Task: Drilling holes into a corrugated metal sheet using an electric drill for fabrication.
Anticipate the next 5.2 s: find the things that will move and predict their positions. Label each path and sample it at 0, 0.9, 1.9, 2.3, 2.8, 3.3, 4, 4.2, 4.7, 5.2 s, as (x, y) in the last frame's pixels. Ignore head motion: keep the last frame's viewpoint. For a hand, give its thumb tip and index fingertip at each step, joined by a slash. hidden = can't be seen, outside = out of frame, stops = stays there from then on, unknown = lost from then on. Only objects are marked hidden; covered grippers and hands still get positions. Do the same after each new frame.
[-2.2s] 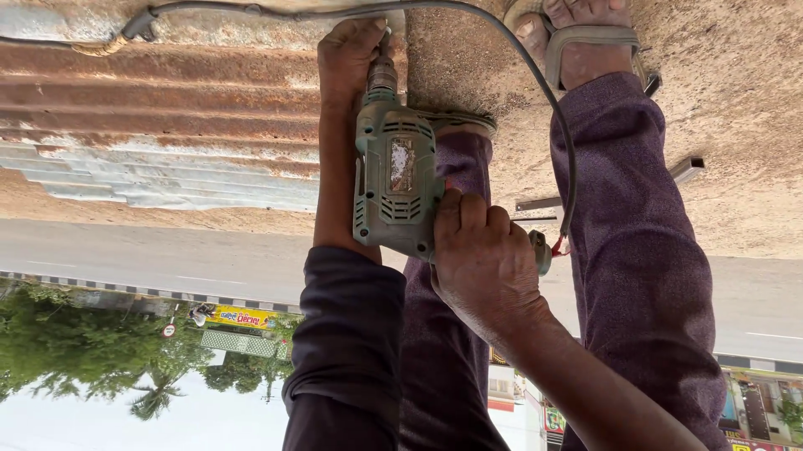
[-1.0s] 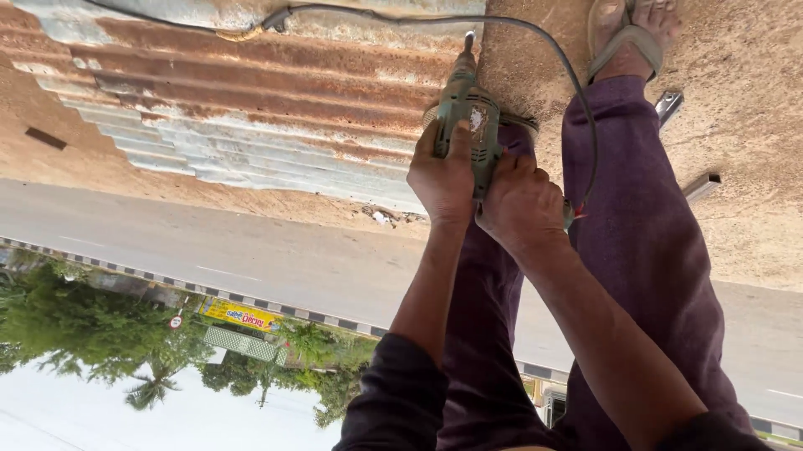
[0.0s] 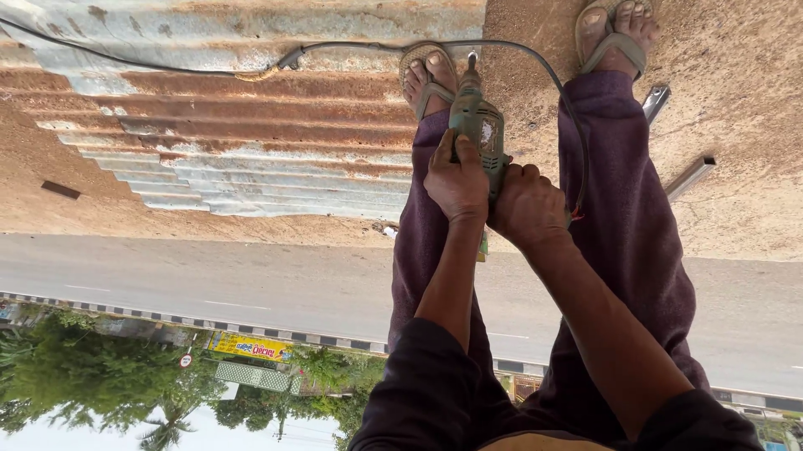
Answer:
green corded electric drill: (478, 135) (481, 132) (479, 132) (478, 132) (479, 137) (482, 134) (484, 129) (483, 127) (512, 144) (567, 190)
left hand: (461, 136)/(450, 130) (464, 134)/(453, 126) (461, 137)/(451, 129) (459, 138)/(449, 130) (460, 141)/(450, 134) (462, 138)/(453, 130) (461, 132)/(454, 125) (454, 133)/(461, 129) (475, 129)/(487, 129) (472, 145)/(486, 144)
right hand: (487, 193)/(519, 184) (490, 188)/(520, 179) (486, 188)/(516, 177) (482, 191)/(519, 181) (487, 192)/(520, 180) (489, 190)/(522, 180) (504, 182)/(527, 171) (534, 172)/(545, 154) (534, 208)/(556, 173) (555, 255)/(537, 221)

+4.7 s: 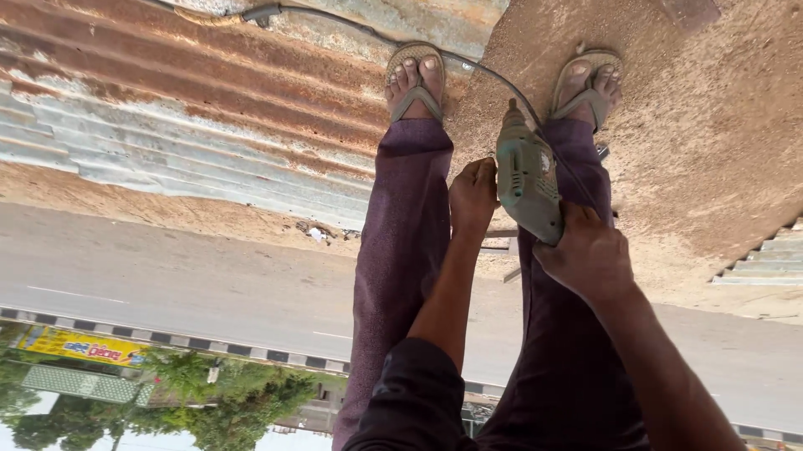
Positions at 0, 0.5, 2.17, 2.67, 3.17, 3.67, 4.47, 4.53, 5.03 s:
green corded electric drill: (528, 179) (600, 241) (637, 152) (600, 188) (519, 246) (504, 247) (485, 255) (479, 256) (466, 259)
right hand: (543, 240)/(565, 211) (583, 286)/(559, 252) (636, 214)/(610, 187) (613, 232)/(597, 207) (562, 252)/(558, 230) (555, 263)/(558, 243) (522, 275)/(530, 252) (518, 276)/(524, 254) (507, 261)/(508, 247)

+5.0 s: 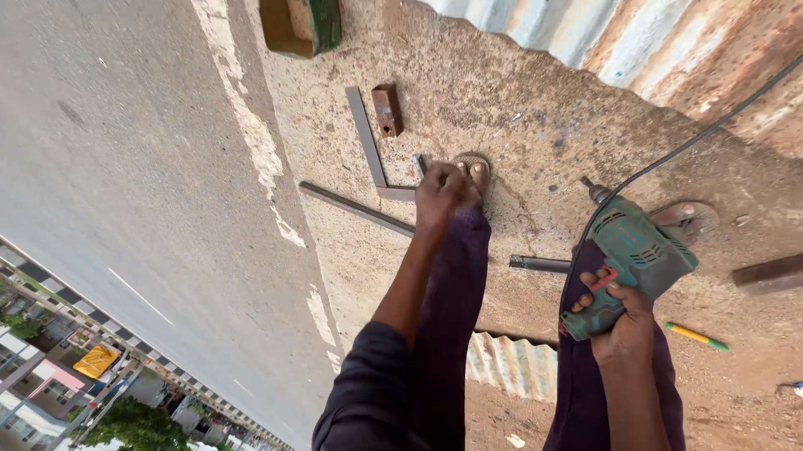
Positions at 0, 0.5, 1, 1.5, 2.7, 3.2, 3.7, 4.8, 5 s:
green corded electric drill: (636, 248) (624, 191) (609, 194) (619, 199) (592, 192) (677, 112) hidden hidden hidden
silver screw: hidden (481, 120) hidden hidden (521, 57) (607, 150) outside hidden hidden
left hand: (450, 175)/(459, 176) (463, 113)/(462, 113) outside outside (510, 59)/(540, 66) (597, 163)/(601, 148) outside unknown
right hand: (614, 287)/(608, 269) (606, 238)/(600, 222) (603, 256)/(593, 239) (608, 263)/(600, 247) (569, 239)/(560, 229) (609, 183)/(587, 148) outside unknown

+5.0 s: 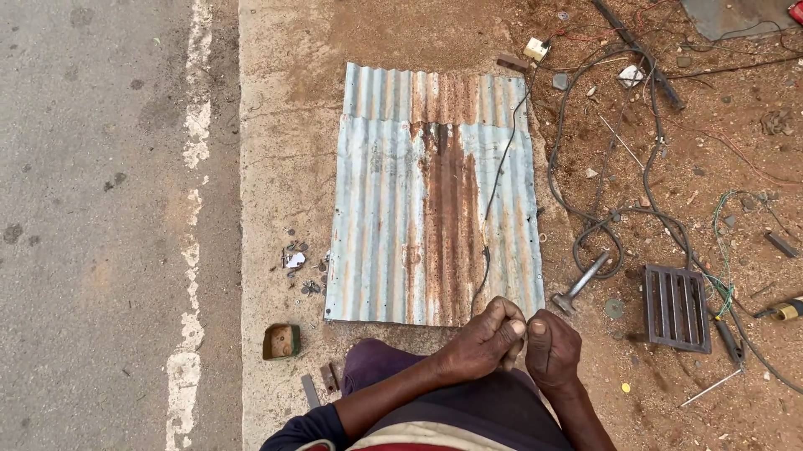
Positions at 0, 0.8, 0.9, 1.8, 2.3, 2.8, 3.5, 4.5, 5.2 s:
silver screw: hidden (542, 325) (541, 327) (534, 330) (527, 327) (525, 326) (523, 326) hidden (532, 341)
round metal washer: hidden (532, 324) (531, 327) (525, 326) (521, 326) (522, 326) (514, 324) (508, 332) (523, 336)
left hand: (523, 329)/(520, 328) (524, 323)/(525, 328) (524, 325)/(530, 323) (515, 318)/(517, 326) (515, 322)/(512, 322) (523, 338)/(515, 330) (507, 324)/(514, 319) (507, 338)/(497, 333) (513, 333)/(507, 342)
right hand: (534, 322)/(530, 335) (519, 337)/(536, 301) (517, 341)/(532, 304) (518, 340)/(527, 311) (518, 338)/(520, 311) (528, 327)/(522, 316) (514, 336)/(515, 313) (507, 344)/(509, 328) (515, 357)/(528, 322)

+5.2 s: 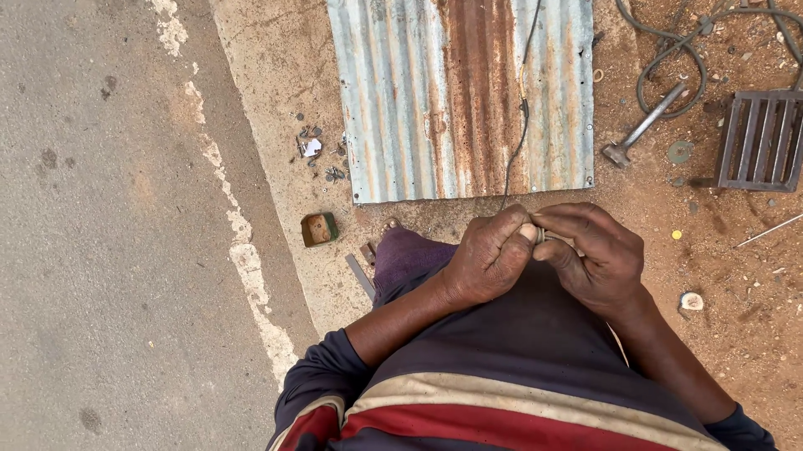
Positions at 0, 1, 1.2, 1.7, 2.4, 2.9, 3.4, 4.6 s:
silver screw: (552, 238) (535, 235) (524, 231) (529, 233) (521, 225) (529, 235) (514, 234) (511, 232)
round metal washer: (541, 234) (525, 232) (517, 231) (522, 231) (517, 225) (522, 233) (510, 234) (503, 237)
left hand: (527, 233)/(523, 243) (511, 228)/(511, 242) (506, 221)/(511, 238) (507, 225)/(505, 238) (505, 225)/(507, 238) (505, 226)/(505, 239) (500, 223)/(509, 235) (490, 225)/(493, 238)
right hand: (534, 259)/(546, 217) (519, 254)/(532, 218) (513, 250)/(520, 218) (525, 251)/(528, 215) (523, 242)/(525, 211) (523, 250)/(524, 217) (510, 247)/(514, 220) (518, 247)/(518, 223)

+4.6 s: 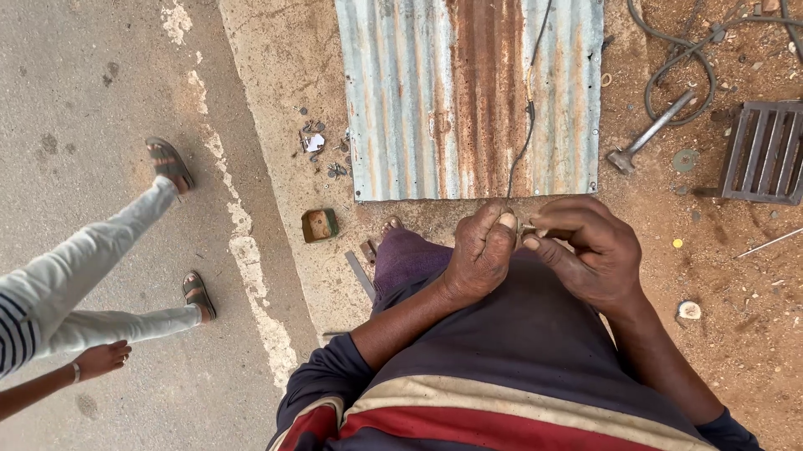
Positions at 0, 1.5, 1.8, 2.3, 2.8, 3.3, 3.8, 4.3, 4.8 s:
green corded electric drill: hidden (524, 287) (520, 298) (552, 281) (569, 306) (536, 310) (526, 304) (527, 284) (526, 270)
left hand: (507, 219)/(509, 232) (472, 301)/(477, 305) (476, 307)/(480, 312) (474, 295)/(476, 297) (485, 255)/(494, 256) (485, 256)/(496, 257) (482, 252)/(492, 252) (502, 231)/(513, 234) (503, 226)/(514, 227)
right hand: (535, 242)/(537, 219) (513, 300)/(517, 302) (507, 308)/(511, 306) (554, 298)/(553, 299) (564, 332)/(592, 319) (544, 345)/(555, 338) (530, 336)/(543, 322) (530, 313)/(543, 295) (528, 292)/(540, 277)

